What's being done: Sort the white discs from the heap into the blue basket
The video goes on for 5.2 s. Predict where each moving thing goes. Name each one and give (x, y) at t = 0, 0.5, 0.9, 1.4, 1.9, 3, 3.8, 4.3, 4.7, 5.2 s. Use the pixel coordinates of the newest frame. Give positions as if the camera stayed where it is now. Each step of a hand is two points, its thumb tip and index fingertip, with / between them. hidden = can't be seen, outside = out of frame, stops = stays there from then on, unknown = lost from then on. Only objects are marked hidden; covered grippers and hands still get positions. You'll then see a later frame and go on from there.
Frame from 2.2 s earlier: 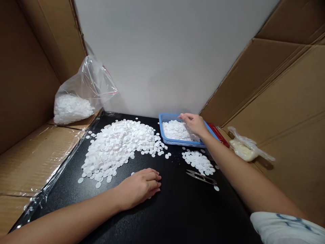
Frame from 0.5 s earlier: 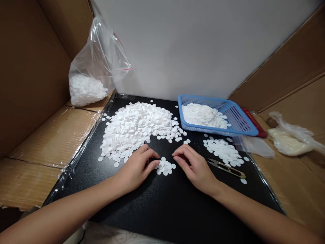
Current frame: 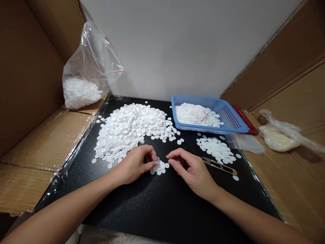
small bunch of white discs: (159, 167) (159, 167) (159, 167) (159, 167) (159, 167) hidden (181, 116) hidden hidden hidden
white disc: hidden (165, 162) (170, 157) (164, 163) (166, 165) hidden hidden hidden hidden hidden
white disc: hidden hidden hidden hidden hidden hidden (168, 169) (168, 169) (164, 161) (159, 152)
left hand: (157, 163)/(156, 163) (169, 162)/(164, 157) (160, 145)/(159, 150) (171, 166)/(165, 163) (167, 166)/(169, 161) (144, 153)/(149, 154) (142, 152)/(148, 156) (147, 157)/(156, 162) (165, 174)/(166, 177) (158, 150)/(157, 148)
right hand: (169, 160)/(167, 161) (166, 161)/(168, 166) (169, 156)/(174, 161) (164, 164)/(168, 167) (168, 165)/(170, 167) (149, 161)/(152, 162) (174, 113)/(177, 124) (195, 113)/(189, 116) (174, 149)/(172, 153) (159, 155)/(159, 159)

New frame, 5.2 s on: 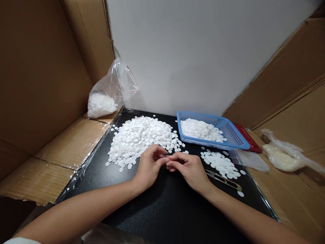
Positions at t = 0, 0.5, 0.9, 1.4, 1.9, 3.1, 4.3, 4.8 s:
handful of white discs: hidden hidden hidden (133, 152) (151, 168) (164, 167) stops
left hand: (166, 156)/(166, 154) outside/(229, 238) (187, 227)/(202, 213) (141, 162)/(133, 136) (152, 180)/(152, 156) (158, 193)/(165, 180) (155, 184)/(155, 184) (162, 192)/(160, 195)
right hand: (167, 160)/(167, 164) (193, 119)/(191, 119) (125, 151)/(125, 132) (130, 151)/(132, 145) (154, 176)/(149, 162) (174, 184)/(175, 185) (173, 192)/(169, 194) (170, 185)/(169, 190)

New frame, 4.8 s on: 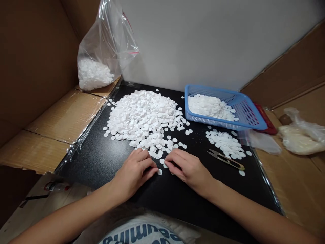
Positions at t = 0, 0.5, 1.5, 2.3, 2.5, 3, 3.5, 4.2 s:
left hand: (157, 168)/(155, 170) (152, 156)/(153, 160) (153, 157)/(152, 158) (150, 164)/(158, 162) (157, 173)/(161, 166) (171, 190)/(177, 166) (164, 151)/(168, 152) (167, 148)/(166, 151)
right hand: (167, 162)/(165, 166) (168, 162)/(172, 167) (176, 164)/(176, 170) (170, 161)/(170, 167) (177, 166)/(174, 171) (186, 150)/(182, 149) (179, 151)/(179, 157) (173, 151)/(171, 149)

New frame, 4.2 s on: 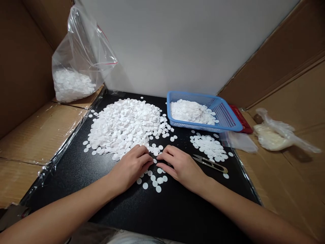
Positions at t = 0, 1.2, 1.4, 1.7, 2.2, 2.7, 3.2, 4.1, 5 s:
metal thread snips: (211, 163) (206, 160) (205, 160) (207, 157) (193, 157) (191, 158) (191, 159) (196, 149) (234, 140)
white disc: hidden hidden hidden (181, 154) (187, 151) (188, 156) (187, 158) (183, 152) (208, 142)
left hand: (152, 161)/(152, 164) (148, 158)/(150, 161) (161, 164)/(158, 166) (187, 152)/(183, 150) (194, 152)/(189, 152) (193, 156)/(190, 157) (194, 159)/(191, 159) (183, 150)/(184, 151) (208, 145)/(217, 144)
right hand: (158, 163)/(157, 161) (178, 155)/(178, 158) (204, 159)/(205, 158) (208, 155)/(207, 157) (199, 158)/(187, 143) (199, 161)/(186, 147) (199, 160)/(186, 148) (201, 153)/(192, 140) (236, 143)/(229, 130)

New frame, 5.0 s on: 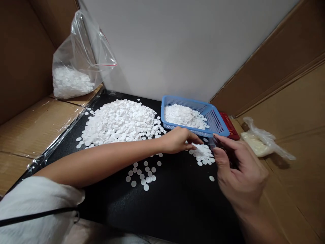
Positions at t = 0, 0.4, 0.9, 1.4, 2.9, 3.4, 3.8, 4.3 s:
metal thread snips: (217, 144) (185, 158) hidden hidden hidden hidden hidden hidden
left hand: (195, 148)/(204, 147) (150, 126)/(149, 133) (134, 154)/(137, 154) (140, 158)/(140, 161) (136, 166)/(138, 168) (132, 166)/(132, 172) (132, 160)/(135, 163) (131, 154)/(136, 155)
right hand: (216, 146)/(212, 134) (180, 156)/(180, 155) (161, 154)/(161, 157) (157, 153)/(156, 154) (158, 167)/(156, 172) (160, 167)/(159, 169) (147, 157)/(145, 158) (150, 156)/(151, 163)

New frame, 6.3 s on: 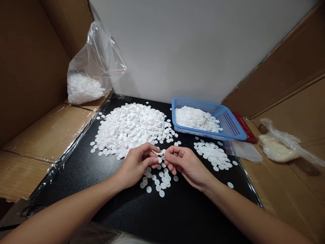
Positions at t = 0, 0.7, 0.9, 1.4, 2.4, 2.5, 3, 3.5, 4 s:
left hand: (161, 158)/(161, 154) (152, 154)/(153, 158) (155, 156)/(154, 157) (155, 157)/(153, 159) (157, 157)/(154, 159) (157, 156)/(154, 159) (156, 163)/(155, 166) (151, 155)/(155, 158) (154, 162)/(155, 163)
right hand: (162, 153)/(166, 159) (164, 154)/(162, 159) (165, 163)/(167, 168) (165, 157)/(164, 161) (166, 155)/(170, 159) (168, 151)/(168, 152) (168, 153)/(172, 159) (166, 161)/(166, 164) (170, 164)/(170, 170)

